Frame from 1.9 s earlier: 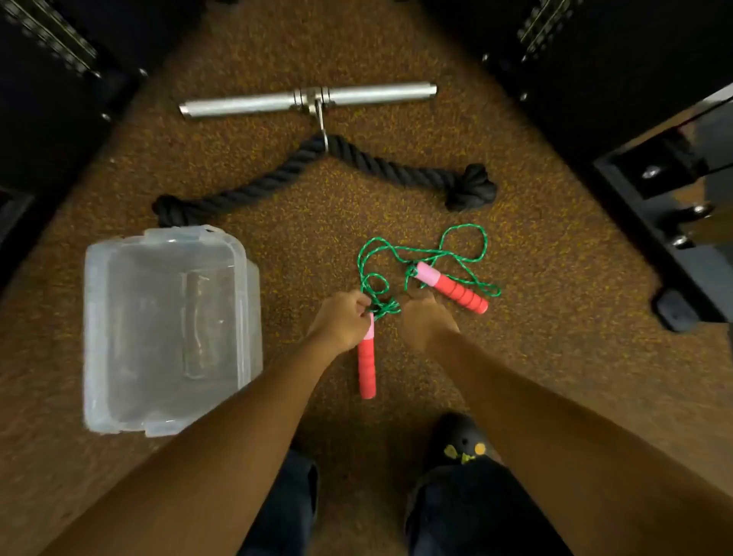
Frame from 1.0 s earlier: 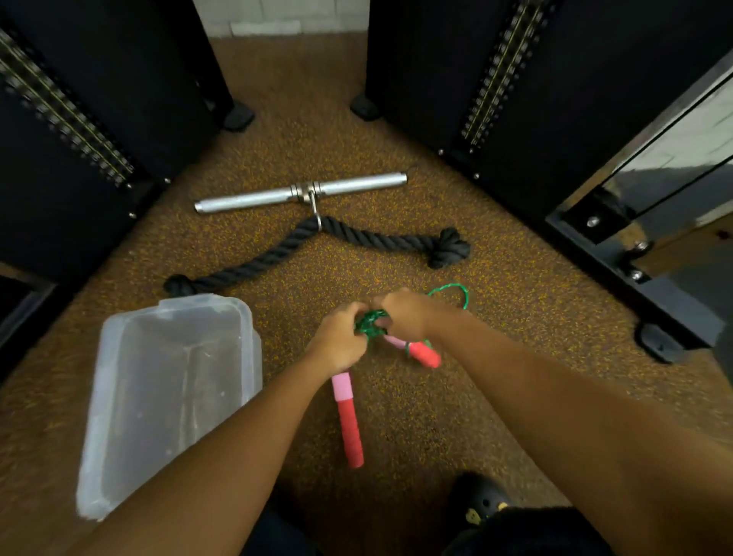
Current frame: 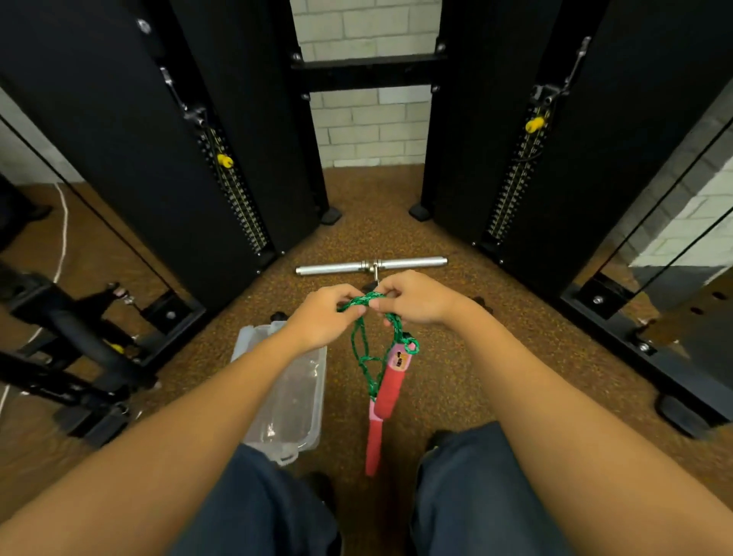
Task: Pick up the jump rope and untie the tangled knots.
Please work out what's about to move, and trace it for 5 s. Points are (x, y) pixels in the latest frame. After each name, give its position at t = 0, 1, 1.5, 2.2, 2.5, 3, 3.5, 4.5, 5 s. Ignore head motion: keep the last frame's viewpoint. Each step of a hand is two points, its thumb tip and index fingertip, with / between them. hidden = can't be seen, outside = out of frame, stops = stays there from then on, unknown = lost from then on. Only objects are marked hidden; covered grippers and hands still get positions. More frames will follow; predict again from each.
green jump rope with red and pink handles: (380, 350) (361, 363) (351, 354) (343, 362) (352, 359) (354, 355) (352, 350) (351, 361) (362, 356)
left hand: (364, 306)/(369, 300) (347, 320)/(361, 332) (337, 303)/(343, 304) (341, 297)/(355, 316) (320, 286)/(334, 293) (321, 292)/(336, 294) (329, 293)/(343, 301) (348, 312)/(356, 320) (348, 332)/(351, 342)
right hand: (368, 301)/(373, 313) (345, 334)/(346, 330) (376, 327)/(374, 327) (345, 330)/(338, 321) (379, 288)/(382, 298) (432, 291)/(432, 271) (339, 290)/(339, 284) (344, 298)/(343, 301) (391, 231)/(384, 237)

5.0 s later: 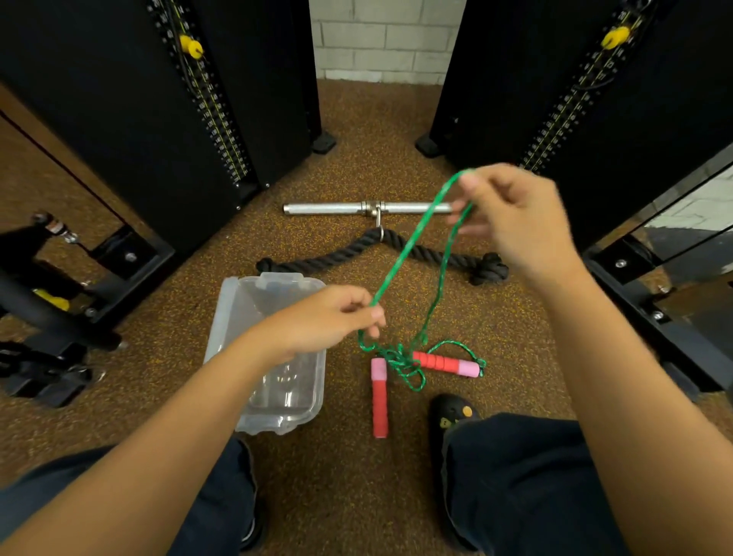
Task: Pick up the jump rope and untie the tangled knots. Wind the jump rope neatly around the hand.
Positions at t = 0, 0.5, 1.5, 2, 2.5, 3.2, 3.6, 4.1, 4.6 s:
green jump rope with red and pink handles: (403, 342) (400, 352) (413, 345) (403, 346) (399, 321) (392, 336) (395, 330) (386, 340) (379, 340)
left hand: (386, 309)/(389, 324) (374, 266)/(387, 272) (395, 275)/(412, 289) (413, 309)/(417, 313) (391, 303)/(407, 320) (392, 310)/(388, 301) (353, 273)/(356, 287) (382, 272)/(395, 305) (409, 270)/(404, 315)
right hand: (461, 174)/(451, 183) (405, 298)/(391, 265) (411, 301)/(388, 297) (402, 245)/(396, 264) (469, 183)/(450, 195) (403, 353)/(407, 332) (467, 350)/(434, 342) (383, 328)/(371, 338) (406, 310)/(414, 324)

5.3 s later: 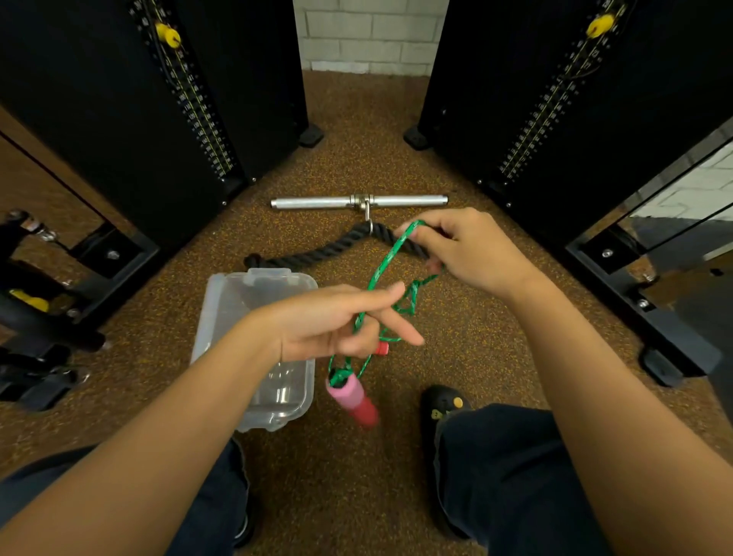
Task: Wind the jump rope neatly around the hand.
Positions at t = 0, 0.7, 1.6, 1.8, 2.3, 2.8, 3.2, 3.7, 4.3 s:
green jump rope with red and pink handles: (369, 321) (366, 355) (350, 324) (344, 303) (341, 303) (358, 311) (350, 310) (325, 302) (350, 320)
left hand: (405, 289)/(425, 341) (412, 286)/(456, 317) (348, 217)/(404, 243) (320, 197)/(368, 201) (338, 215)/(347, 192) (382, 243)/(421, 319) (334, 184)/(412, 243) (293, 216)/(330, 216) (386, 252)/(355, 314)
right hand: (405, 227)/(394, 242) (398, 265)/(370, 229) (369, 261)/(366, 284) (371, 285)/(352, 266) (339, 292)/(340, 283) (371, 269)/(396, 240) (359, 245)/(367, 265) (329, 297)/(339, 305) (381, 265)/(375, 256)

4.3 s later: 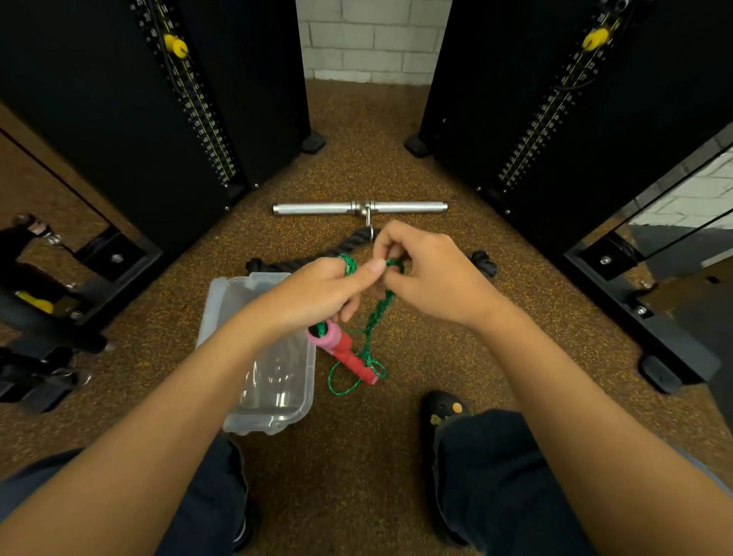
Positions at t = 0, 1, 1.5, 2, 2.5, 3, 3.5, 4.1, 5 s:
green jump rope with red and pink handles: (349, 323) (340, 287) (354, 317) (360, 329) (353, 296) (339, 287) (356, 315) (350, 295) (321, 271)
left hand: (385, 257)/(355, 317) (331, 207)/(355, 189) (371, 254)/(371, 288) (395, 258)/(381, 324) (338, 204)/(344, 237) (336, 215)/(361, 204) (380, 240)/(398, 306) (340, 203)/(347, 257) (320, 213)/(323, 189)
right hand: (380, 270)/(374, 261) (352, 287)/(353, 296) (352, 304)/(364, 314) (379, 277)/(374, 273) (368, 261)/(367, 277) (348, 288)/(350, 290) (353, 288)/(377, 262) (358, 254)/(345, 280) (352, 291)/(346, 294)

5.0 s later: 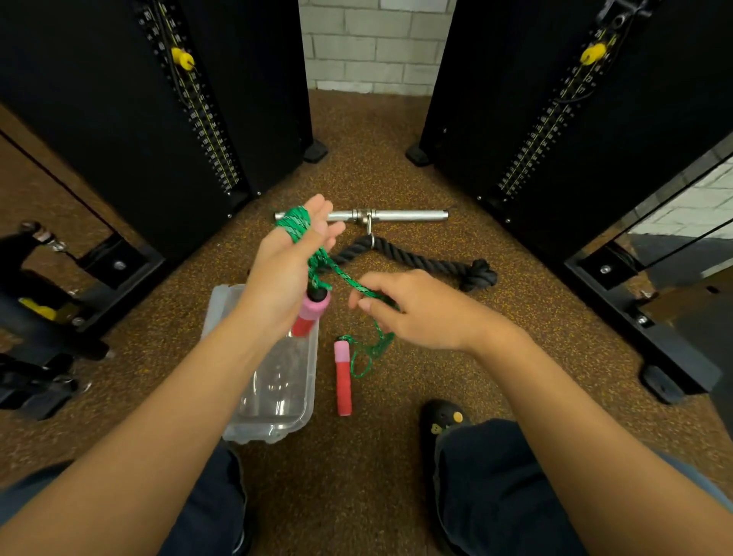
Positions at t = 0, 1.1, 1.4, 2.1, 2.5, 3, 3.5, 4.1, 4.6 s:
green jump rope with red and pink handles: (324, 281) (347, 288) (335, 283) (363, 320) (358, 301) (341, 293) (357, 314) (323, 268) (337, 285)
left hand: (323, 224)/(327, 199) (329, 210)/(362, 202) (337, 228)/(338, 202) (396, 257)/(387, 318) (353, 220)/(376, 237) (351, 244)/(355, 223) (392, 263)/(373, 312) (296, 191)/(311, 218) (338, 208)/(346, 238)
right hand: (355, 301)/(348, 304) (376, 280)/(374, 286) (355, 308)/(361, 310) (380, 267)/(385, 265) (369, 275)/(370, 284) (349, 306)/(353, 307) (377, 281)/(378, 271) (469, 307)/(472, 309) (368, 295)/(356, 259)

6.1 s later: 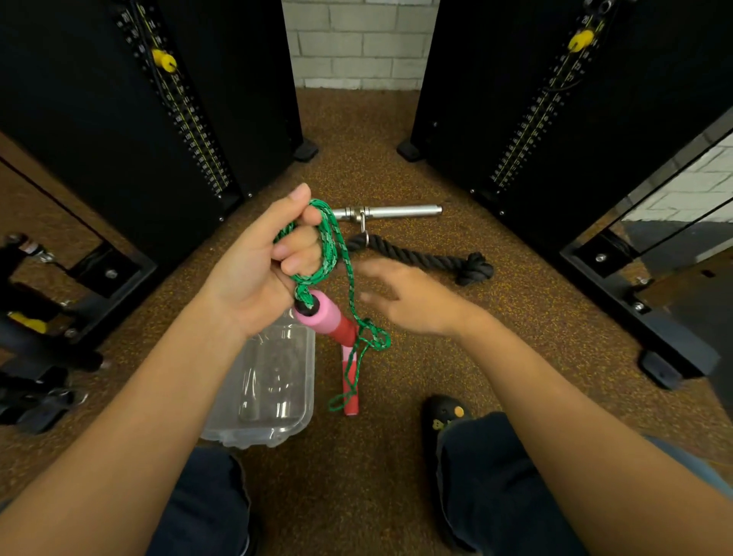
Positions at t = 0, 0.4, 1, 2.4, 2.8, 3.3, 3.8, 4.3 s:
green jump rope with red and pink handles: (328, 287) (294, 259) (310, 276) (301, 277) (334, 321) (333, 287) (322, 280) (336, 317)
left hand: (303, 190)/(312, 220) (240, 156)/(258, 183) (280, 176)/(293, 207) (302, 211)/(319, 227) (355, 236)/(394, 297) (318, 204)/(352, 221) (334, 216)/(345, 228) (388, 291)/(347, 331)
right hand: (360, 296)/(340, 261) (366, 329)/(372, 328) (400, 344)/(412, 315) (326, 300)/(334, 298) (322, 290)/(359, 270) (349, 265)/(359, 288) (332, 294)/(336, 294) (360, 288)/(360, 281)

